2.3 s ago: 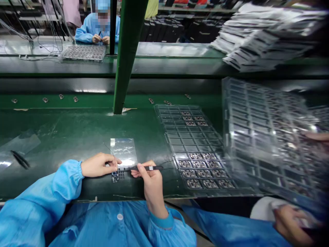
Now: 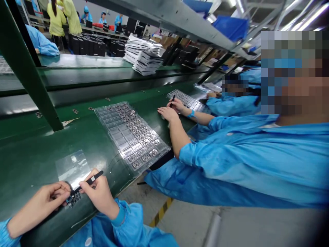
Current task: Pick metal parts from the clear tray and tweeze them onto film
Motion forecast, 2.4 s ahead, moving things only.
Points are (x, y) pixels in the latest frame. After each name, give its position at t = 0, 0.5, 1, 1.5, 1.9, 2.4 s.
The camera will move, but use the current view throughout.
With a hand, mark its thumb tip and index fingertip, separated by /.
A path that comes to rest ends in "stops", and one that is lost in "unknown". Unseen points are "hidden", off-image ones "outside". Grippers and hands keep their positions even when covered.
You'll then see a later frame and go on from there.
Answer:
left hand: (73, 193)/(71, 197) (74, 190)/(71, 194) (73, 192)/(69, 196) (69, 188)/(66, 191) (69, 189)/(69, 189) (69, 191)/(70, 188)
right hand: (80, 183)/(85, 182) (79, 180)/(84, 180) (79, 180)/(85, 181) (83, 178)/(87, 177) (68, 192)/(70, 181) (70, 193)/(71, 179)

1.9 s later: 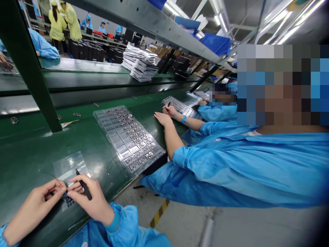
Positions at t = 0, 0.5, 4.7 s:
right hand: (68, 192)/(69, 182) (69, 194)/(70, 180) (73, 190)/(77, 176)

